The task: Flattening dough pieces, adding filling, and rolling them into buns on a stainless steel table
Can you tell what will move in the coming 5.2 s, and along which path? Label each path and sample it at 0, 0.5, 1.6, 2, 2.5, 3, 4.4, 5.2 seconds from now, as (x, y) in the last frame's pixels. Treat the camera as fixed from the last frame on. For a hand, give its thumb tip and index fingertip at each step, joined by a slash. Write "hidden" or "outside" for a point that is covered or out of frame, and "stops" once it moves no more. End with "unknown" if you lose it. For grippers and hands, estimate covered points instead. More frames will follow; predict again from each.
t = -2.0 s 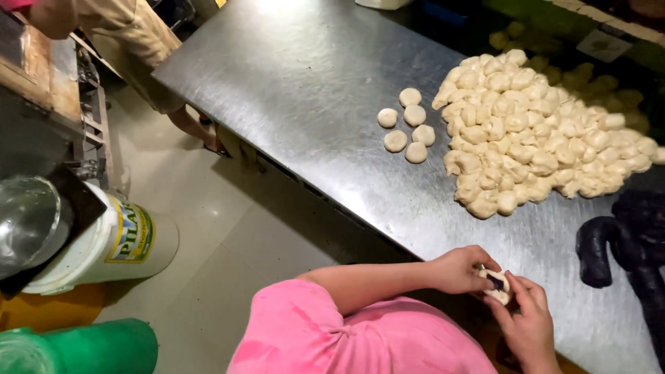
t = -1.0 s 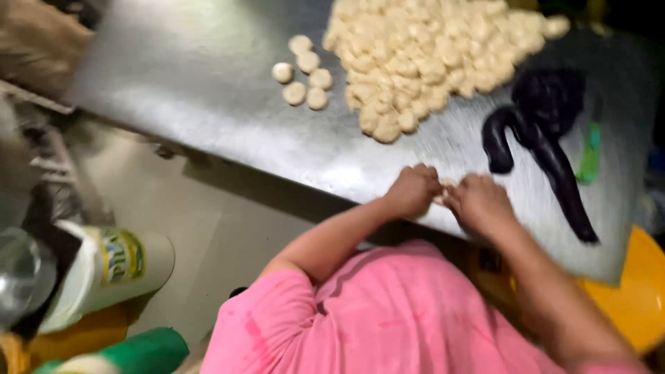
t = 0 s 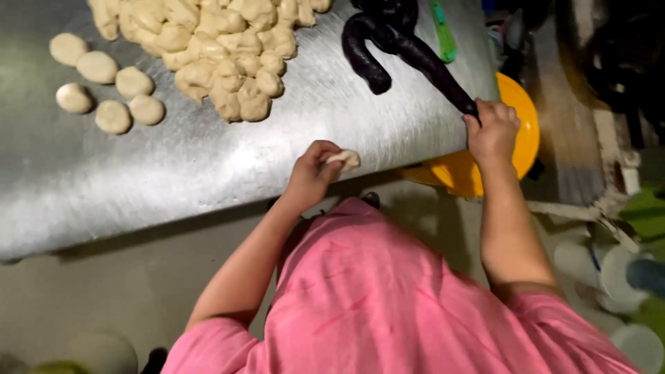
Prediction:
pale dough piece: (344, 160) (57, 117) stops
pale dough piece: hidden hidden (342, 144) (328, 149) (328, 150) (338, 137) (312, 150) (122, 129)
bit of purple filling: hidden (484, 108) (347, 165) (341, 159) (321, 153) hidden hidden hidden
left hand: (336, 163)/(335, 152) (211, 104)/(191, 84) (338, 157)/(344, 156) (331, 166)/(323, 151) (314, 156)/(314, 143) (341, 146)/(336, 141) (293, 145)/(294, 131) (198, 131)/(194, 124)
right hand: (465, 119)/(479, 102) (485, 115)/(496, 114) (351, 163)/(329, 148) (346, 166)/(324, 148) (333, 173)/(323, 140) (341, 144)/(336, 137) (462, 104)/(475, 84) (444, 124)/(453, 105)

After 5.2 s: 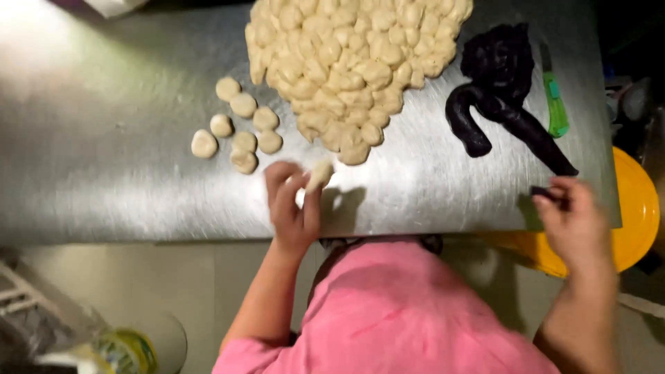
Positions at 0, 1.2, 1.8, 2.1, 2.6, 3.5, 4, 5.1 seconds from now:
pale dough piece: (320, 176) (412, 196) (410, 203) (408, 196) (400, 196) (273, 162) stops
pale dough piece: hidden hidden hidden hidden hidden (421, 241) (420, 188) (407, 201)
bit of purple filling: hidden hidden hidden hidden hidden (507, 199) (471, 196) (411, 203)
left hand: (316, 185)/(314, 179) (414, 214)/(413, 200) (401, 209)/(402, 209) (396, 203)/(398, 200) (414, 205)/(401, 192) (423, 242)/(425, 242) (428, 188)/(423, 187) (410, 218)/(413, 193)
right hand: (540, 204)/(553, 187) (413, 203)/(409, 188) (408, 207)/(412, 210) (421, 211)/(420, 201) (482, 189)/(487, 167) (507, 197)/(512, 184) (471, 204)/(463, 164) (420, 206)/(422, 201)

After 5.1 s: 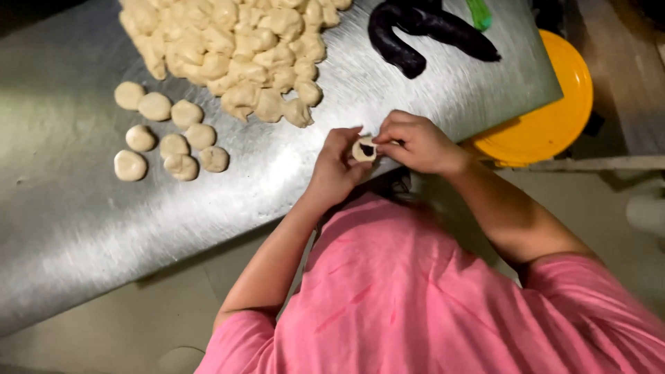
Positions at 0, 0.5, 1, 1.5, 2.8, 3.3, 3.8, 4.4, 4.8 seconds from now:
pale dough piece: (364, 150) (366, 140) (375, 131) (386, 121) (234, 145) stops
pale dough piece: hidden hidden hidden (324, 137) (417, 118) (370, 136) (362, 125) (349, 138) (306, 144)
bit of purple filling: hidden hidden hidden hidden (446, 113) (369, 135) hidden hidden hidden
left hand: (371, 165)/(365, 139) (368, 149)/(361, 132) (329, 144)/(314, 127) (328, 141)/(326, 138) (426, 123)/(422, 106) (363, 136)/(360, 120) (363, 145)/(362, 137) (338, 142)/(326, 133) (300, 139)/(296, 134)
right hand: (376, 149)/(376, 143) (394, 139)/(386, 123) (336, 122)/(326, 93) (385, 124)/(385, 114) (453, 114)/(444, 60) (376, 160)/(372, 118) (370, 136)/(364, 126) (372, 159)/(354, 137) (428, 91)/(423, 68)

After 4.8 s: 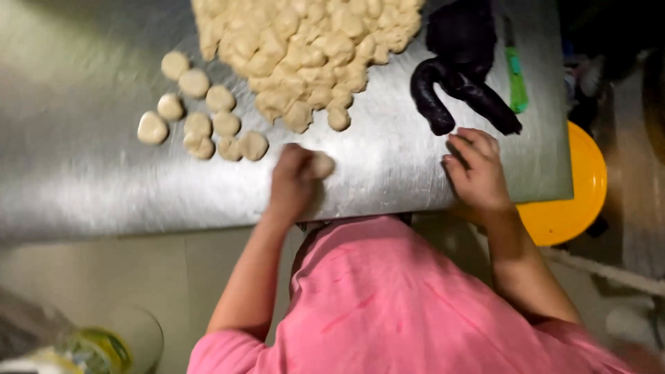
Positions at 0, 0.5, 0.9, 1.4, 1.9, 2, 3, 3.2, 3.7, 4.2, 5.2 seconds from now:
pale dough piece: (320, 165) (265, 152) stops
pale dough piece: (339, 118) (350, 116) (406, 172) (408, 176) (379, 171) (374, 178) (381, 161) (358, 166) (286, 184) hidden hidden
bit of purple filling: hidden hidden hidden (435, 178) (383, 181) (377, 179) hidden hidden hidden hidden hidden
bit of purple filling: hidden hidden hidden hidden hidden hidden hidden hidden hidden (575, 132) (476, 146)
left hand: (315, 161)/(314, 155) (356, 127)/(355, 115) (413, 178)/(408, 173) (412, 163)/(411, 157) (374, 177)/(375, 167) (368, 173)/(365, 166) (379, 171)/(378, 168) (382, 174)/(392, 153) (287, 180)/(291, 173) (238, 160)/(232, 161) (311, 54)/(307, 46)
right hand: (446, 158)/(449, 137) (504, 160)/(513, 149) (502, 128)/(514, 119) (436, 183)/(434, 140) (381, 190)/(382, 161) (378, 211)/(384, 157) (393, 172)/(393, 166) (456, 127)/(455, 119) (499, 126)/(510, 111) (561, 134)/(565, 123) (468, 140)/(474, 131)

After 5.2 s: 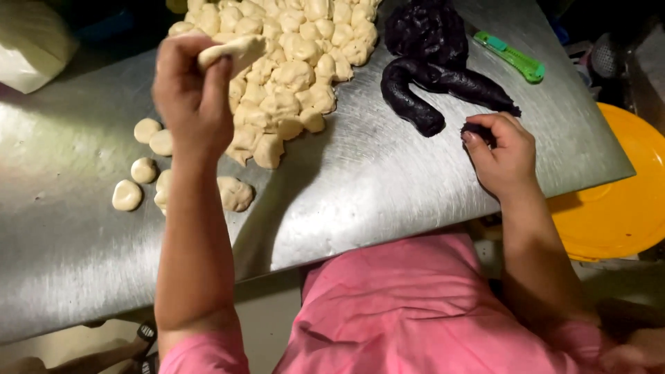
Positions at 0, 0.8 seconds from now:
pale dough piece: (233, 53) (336, 205)
bit of purple filling: (477, 133) (400, 204)
left hand: (229, 53)/(220, 45) (341, 222)/(343, 202)
right hand: (465, 129)/(469, 117) (392, 209)/(384, 192)

